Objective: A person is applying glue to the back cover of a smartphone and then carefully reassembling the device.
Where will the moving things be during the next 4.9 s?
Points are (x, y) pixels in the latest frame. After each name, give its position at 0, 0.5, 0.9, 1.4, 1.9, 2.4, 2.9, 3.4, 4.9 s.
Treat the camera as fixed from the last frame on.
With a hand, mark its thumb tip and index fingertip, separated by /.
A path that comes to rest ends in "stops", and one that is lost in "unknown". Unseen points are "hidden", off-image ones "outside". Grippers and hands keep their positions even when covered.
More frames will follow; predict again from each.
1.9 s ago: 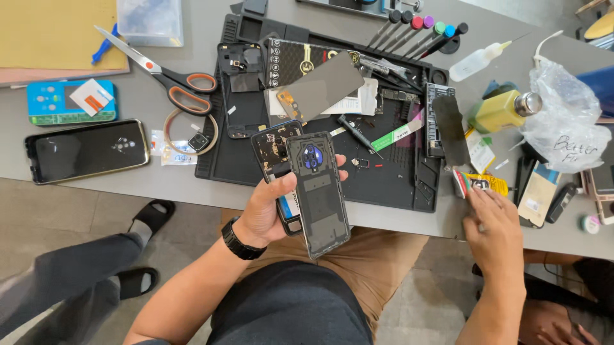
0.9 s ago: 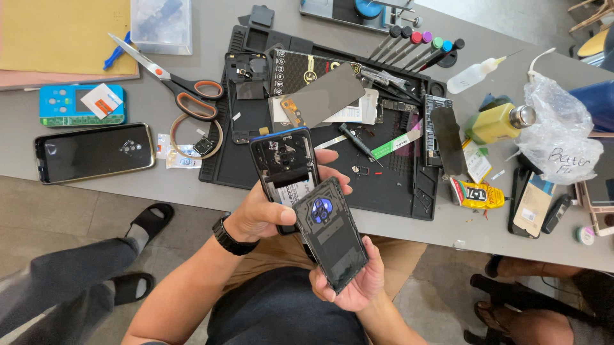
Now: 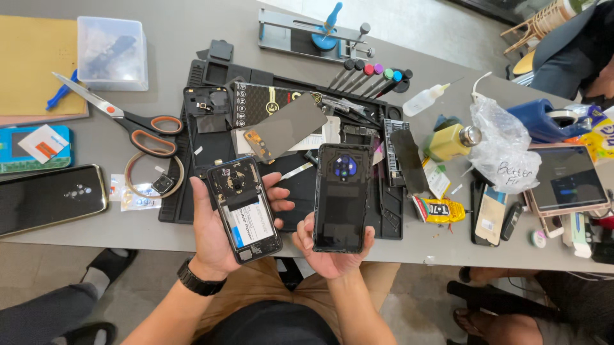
blue phone back cover: (342, 198) (337, 206) (336, 208) (336, 207) (337, 206) (336, 207) (337, 207) (340, 208) (366, 200)
left hand: (192, 185)/(279, 180) (207, 182)/(282, 182) (205, 183)/(282, 182) (206, 183)/(280, 182) (205, 184)/(281, 182) (202, 184)/(276, 178) (202, 184)/(276, 179) (204, 185)/(275, 177) (217, 186)/(288, 187)
right hand: (374, 236)/(320, 226) (369, 238)/(314, 238) (368, 239)/(310, 242) (368, 239)/(311, 241) (369, 239)/(313, 244) (370, 239)/(315, 238) (370, 240)/(319, 231) (371, 240)/(320, 235) (393, 230)/(344, 229)

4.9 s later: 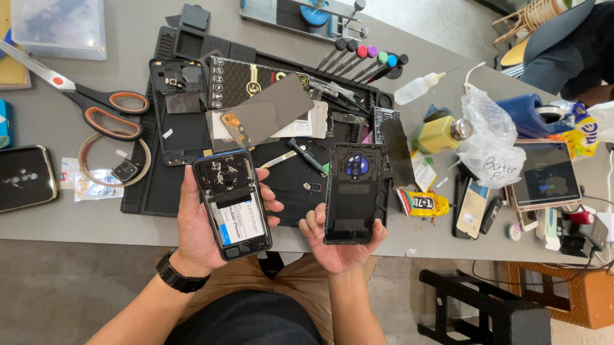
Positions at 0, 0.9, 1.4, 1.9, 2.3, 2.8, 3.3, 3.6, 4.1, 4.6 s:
smartphone body: (232, 204) (234, 204) (233, 204) (249, 187) (247, 199) (254, 198) (256, 203) (277, 230) (287, 247) (281, 238)
blue phone back cover: (353, 194) (356, 194) (354, 191) (283, 191) (258, 194) (258, 196) (257, 201) (278, 230) (287, 247) (281, 240)
left hand: (189, 176)/(269, 177) (191, 175)/(269, 177) (189, 174)/(269, 175) (200, 177)/(269, 154) (201, 186)/(279, 165) (212, 189)/(276, 167) (250, 204)/(282, 178) (280, 235)/(296, 178) (284, 239)/(294, 194) (281, 214)/(293, 206)
right hand: (380, 225)/(328, 223) (382, 226)/(336, 220) (379, 229)/(333, 208) (281, 237)/(299, 207) (263, 237)/(274, 217) (260, 237)/(273, 218) (261, 246)/(273, 224) (336, 223)/(337, 195) (315, 222)/(310, 216) (311, 224)/(310, 217)

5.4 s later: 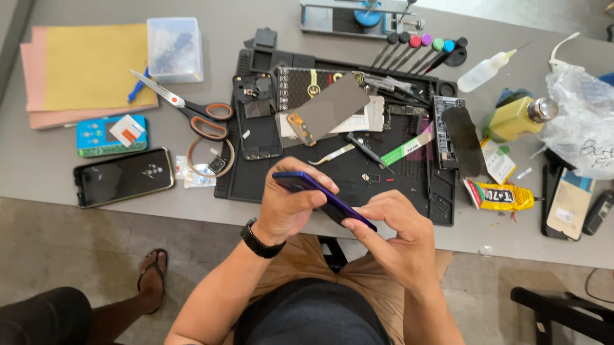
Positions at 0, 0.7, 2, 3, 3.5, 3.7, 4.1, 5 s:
smartphone body: (323, 199) (323, 207) (319, 222) (327, 301) (327, 305) (321, 292) (307, 281) (342, 257)
blue phone back cover: (322, 201) (323, 209) (319, 224) (327, 302) (327, 306) (321, 292) (307, 283) (342, 258)
left hand: (323, 202)/(310, 180) (327, 212)/(322, 197) (315, 242)/(326, 220) (332, 263)/(335, 273) (314, 308)/(296, 323) (313, 318)/(310, 303) (304, 307)/(321, 273) (326, 273)/(324, 270)
right hand: (347, 226)/(354, 220) (331, 214)/(337, 214) (344, 242)/(344, 235) (351, 276)/(354, 277) (349, 310)/(350, 310) (340, 312)/(338, 308) (313, 296)/(303, 285) (351, 246)/(362, 240)

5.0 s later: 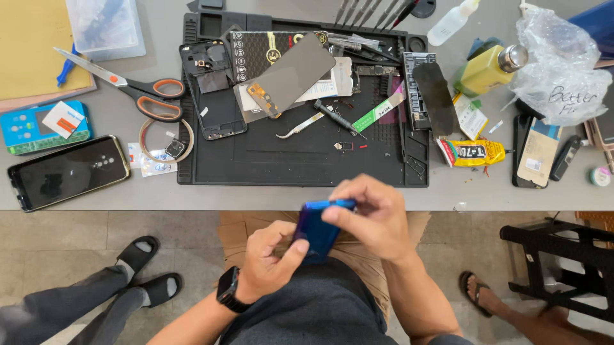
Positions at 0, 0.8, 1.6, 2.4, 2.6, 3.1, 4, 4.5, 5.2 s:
smartphone body: (319, 230) (316, 267) (306, 275) (295, 267) (295, 251) (280, 261) (261, 165) (266, 161) (242, 165)
blue phone back cover: (319, 232) (316, 268) (306, 276) (295, 268) (295, 252) (278, 261) hidden hidden hidden
small black SIM tray: (346, 147) (346, 147) (346, 147) (346, 147) (346, 147) (346, 147) (329, 125) (317, 109) (274, 139)
left hand: (304, 248)/(303, 245) (304, 259)/(303, 256) (293, 251)/(293, 256) (269, 250)/(271, 254) (256, 251)/(258, 249) (214, 230)/(313, 248) (204, 153)/(266, 139) (203, 143)/(297, 136) (183, 148)/(272, 136)
right hand: (325, 219)/(337, 211) (329, 244)/(318, 240) (323, 273)/(327, 277) (331, 309)/(324, 298) (341, 266)/(336, 263) (297, 252)/(280, 249) (350, 158)/(352, 148) (330, 133)/(329, 121) (340, 152)/(338, 146)

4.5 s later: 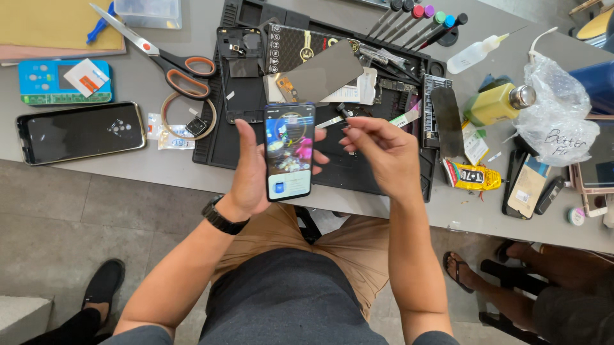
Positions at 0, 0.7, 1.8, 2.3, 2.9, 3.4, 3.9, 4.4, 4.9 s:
smartphone body: (290, 152) (267, 152) (270, 159) (273, 158) (277, 159) (277, 164) (278, 158) stops
small black SIM tray: (342, 112) (304, 132) (315, 135) (317, 136) (321, 137) (325, 160) (313, 149) stops
tiny SIM card: hidden hidden hidden hidden hidden hidden (350, 144) (331, 149) (327, 141)
left hand: (235, 124)/(321, 134) (215, 125)/(298, 130) (221, 131)/(300, 134) (227, 130)/(302, 133) (235, 129)/(307, 138) (240, 126)/(318, 152) (245, 127)/(311, 144) (251, 126)/(312, 139) (251, 125)/(311, 136)
right hand: (351, 137)/(352, 126) (353, 156)/(353, 150) (329, 137)/(338, 126) (330, 137)/(332, 121) (326, 146)/(328, 142) (335, 163)/(330, 169) (357, 152)/(360, 143) (338, 157)/(341, 138) (345, 145)/(343, 139)

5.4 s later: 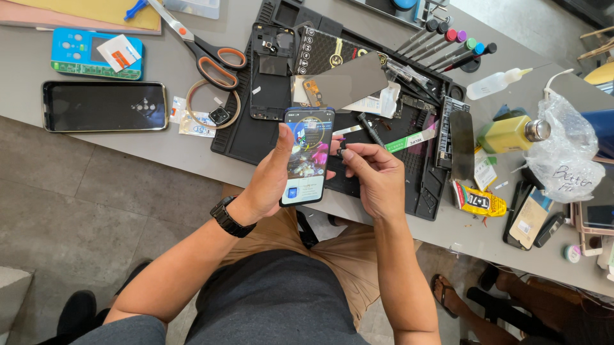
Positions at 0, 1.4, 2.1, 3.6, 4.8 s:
smartphone body: (307, 156) (324, 187) (331, 223) (315, 238) (339, 230)
blue phone back cover: hidden (326, 182) (334, 222) (334, 214) (341, 228)
left hand: (285, 127)/(335, 141) (341, 229)/(355, 196) (321, 245)/(338, 220) (337, 240)/(330, 245) (348, 266)/(348, 229)
right hand: (348, 158)/(352, 151) (373, 175)/(383, 164) (365, 225)/(370, 218) (362, 233)/(352, 218) (371, 240)/(369, 237)

